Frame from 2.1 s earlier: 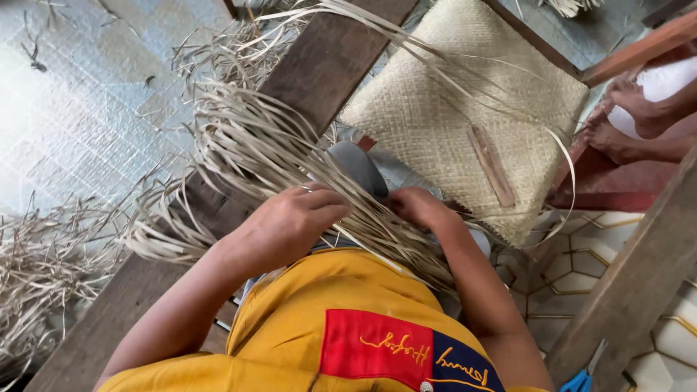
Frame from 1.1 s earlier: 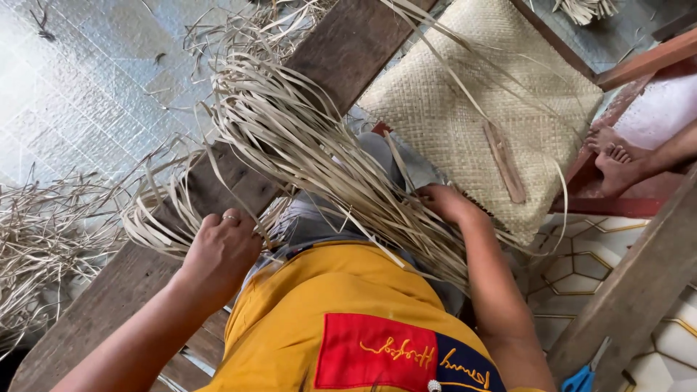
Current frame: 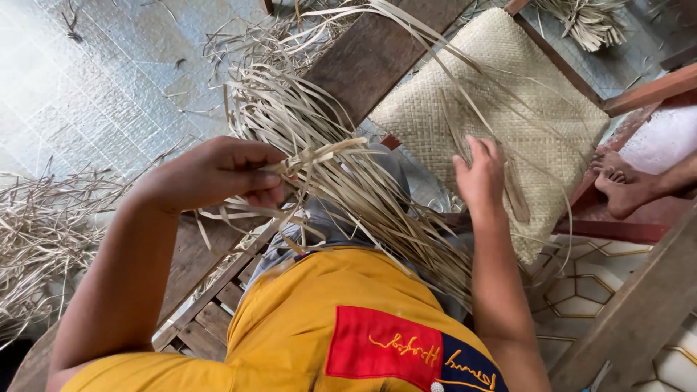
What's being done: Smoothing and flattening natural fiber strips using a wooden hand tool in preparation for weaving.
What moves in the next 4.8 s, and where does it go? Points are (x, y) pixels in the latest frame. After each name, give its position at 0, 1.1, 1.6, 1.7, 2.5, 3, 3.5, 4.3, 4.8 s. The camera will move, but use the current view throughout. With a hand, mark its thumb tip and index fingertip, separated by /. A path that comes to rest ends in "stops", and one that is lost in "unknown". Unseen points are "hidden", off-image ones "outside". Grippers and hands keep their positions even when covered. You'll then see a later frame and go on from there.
small bundle of long fiber strips: (261, 191) (414, 160) (395, 97) (399, 64) (486, 99) (453, 139) (508, 88) (523, 141) (468, 114)
fiber strip split into thin strands: (452, 131) hidden (481, 171) stops
left hand: (276, 182)/(291, 181) (442, 156)/(444, 164) (428, 75)/(437, 97) (435, 28)/(454, 46) (461, 110)/(453, 110) (399, 140)/(396, 148) outside (536, 17)/(551, 74) outside
right hand: (455, 161)/(469, 139) (466, 166)/(490, 143) (589, 179)/(583, 172) (557, 194)/(566, 177) (366, 201)/(375, 173) (560, 131)/(555, 133) (612, 213)/(617, 202) (507, 200)/(502, 206) outside

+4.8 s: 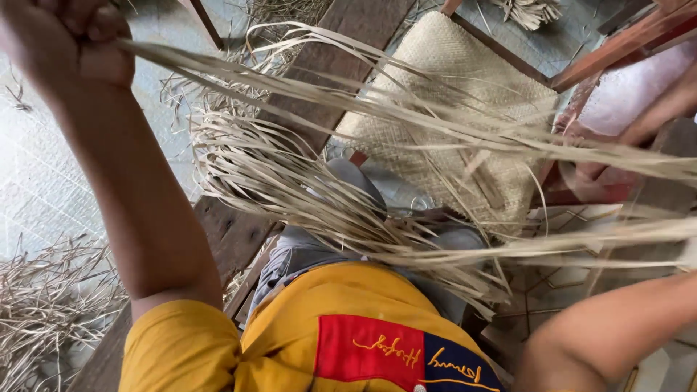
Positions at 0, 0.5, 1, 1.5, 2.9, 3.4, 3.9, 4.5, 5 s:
small bundle of long fiber strips: (419, 125) (423, 169) (404, 178) (412, 166) (416, 179) (425, 172) (421, 174) (431, 175) (434, 176)
left hand: outside/(41, 17) (274, 64)/(296, 63) (337, 90)/(352, 100) (342, 65)/(355, 77) (401, 101)/(411, 117) (398, 97)/(405, 100) (404, 119)/(408, 122) (379, 79)/(391, 80) (389, 95)/(399, 95)

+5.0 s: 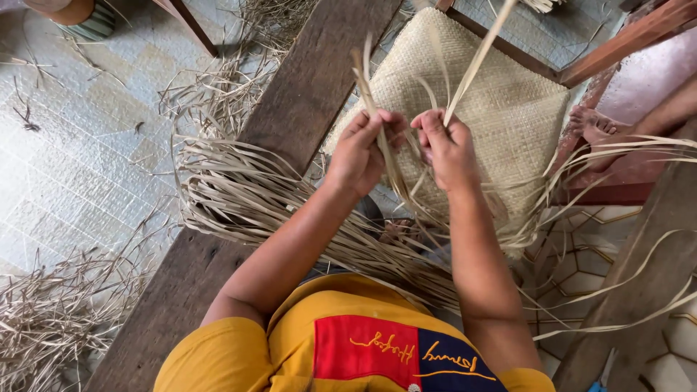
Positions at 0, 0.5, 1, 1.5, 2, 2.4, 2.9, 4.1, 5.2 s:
small bundle of long fiber strips: (425, 201) (435, 197) (456, 202) (471, 204) (482, 215) (487, 219) (481, 222) (481, 213) (450, 136)
left hand: (374, 116)/(385, 116) (367, 110)/(375, 109) (366, 116)/(361, 99) (371, 114)/(372, 99) (352, 111)/(369, 127) (384, 137)/(398, 115) (388, 134)/(398, 137) (344, 105)/(350, 106) (358, 9)/(362, 42)
right hand: (432, 112)/(417, 125) (416, 140)/(405, 165) (375, 165)/(402, 147) (384, 172)/(385, 193) (387, 180)/(389, 199) (397, 185)/(400, 206) (400, 168)/(376, 200) (380, 173)/(391, 135) (460, 118)/(478, 28)

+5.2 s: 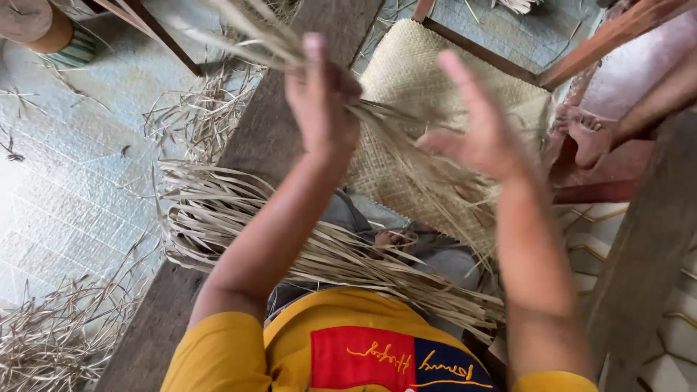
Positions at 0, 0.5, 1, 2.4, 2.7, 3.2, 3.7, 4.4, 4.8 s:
flat wooden hand tool: (463, 186) (463, 186) (463, 186) (463, 186) (460, 178) (475, 164) (443, 142) (352, 182) (429, 140)
small bundle of long fiber strips: (419, 158) (400, 59) (377, 58) (404, 57) stops
fiber strip split into thin strands: hidden (428, 187) (428, 187) (404, 170) (382, 199) (364, 221) (371, 225) (377, 232) (391, 212)
left hand: (315, 41)/(324, 70) outside outside (402, 152)/(404, 161) (380, 178)/(385, 179) (363, 212)/(365, 206) (370, 220)/(380, 220) (377, 234)/(382, 237) (394, 216)/(396, 223)
right hand: (426, 141)/(436, 53) (526, 97)/(526, 89) (526, 110)/(536, 111) (407, 186)/(401, 192) (463, 195)/(475, 181) (467, 183)/(483, 165) (426, 165)/(423, 158) (356, 194)/(347, 181) (395, 179)/(400, 167)

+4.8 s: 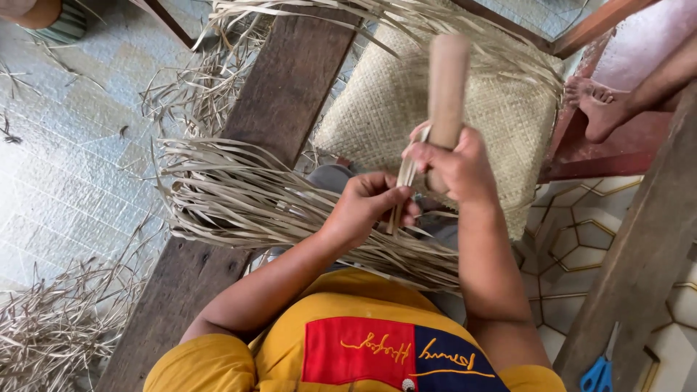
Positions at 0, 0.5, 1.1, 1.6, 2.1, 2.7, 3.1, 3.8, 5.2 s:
flat wooden hand tool: (445, 109) (565, 124) (511, 142) (512, 165) (409, 145) (520, 118) (446, 160) (529, 134) (523, 118)
fiber strip split into thin strands: (403, 187) (420, 201) (388, 194) (380, 188) (371, 204) (364, 195) (364, 229) (390, 212) (410, 218)
left hand: (409, 189)/(410, 197) (373, 253)/(352, 271) (422, 190)/(423, 195) (388, 193)/(379, 204) (386, 176)/(391, 181) (371, 191)/(382, 205) (396, 196)/(402, 201) (401, 209)/(403, 215) (403, 231)/(409, 230)
right hand: (410, 151)/(415, 139) (520, 131)/(531, 127) (458, 161)/(472, 156) (477, 169)/(466, 170) (391, 157)/(412, 166) (490, 119)/(477, 133) (402, 184)/(400, 190) (503, 124)/(486, 141) (504, 110)/(487, 130)

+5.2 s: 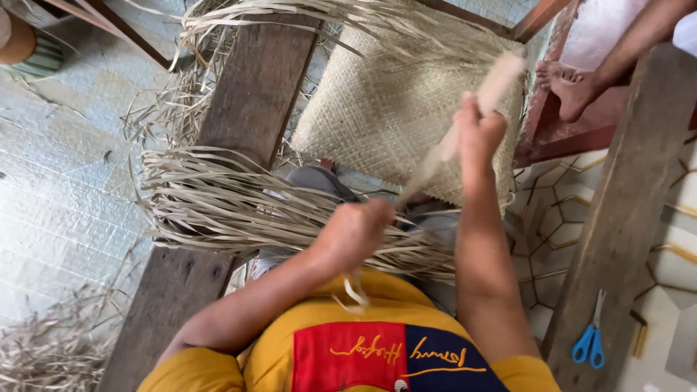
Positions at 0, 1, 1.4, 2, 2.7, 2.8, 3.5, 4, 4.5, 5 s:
flat wooden hand tool: (482, 103) (416, 152) (448, 171) (616, 141) (642, 76) (581, 82) (371, 158) (401, 139) (467, 128) (551, 121)
fiber strip split into thin strands: (392, 212) (386, 155) (418, 216) (464, 144) (472, 129) (442, 128) (405, 129) (377, 152) (399, 149) (436, 147)
left hand: (380, 222)/(386, 219) (394, 146)/(401, 143) (408, 144)/(392, 114) (335, 136)/(315, 139) (336, 173)/(320, 183) (341, 185)/(339, 195) (359, 186)/(359, 201) (340, 204)/(339, 218) (333, 200)/(336, 211) (315, 203)/(318, 214)
right hand: (463, 97)/(451, 118) (378, 171)/(382, 166) (421, 193)/(418, 188) (586, 173)/(606, 171) (613, 105)/(658, 81) (563, 126)/(595, 90) (354, 164)/(373, 176) (385, 140)/(399, 150) (440, 132)/(449, 131) (556, 97)/(549, 97)

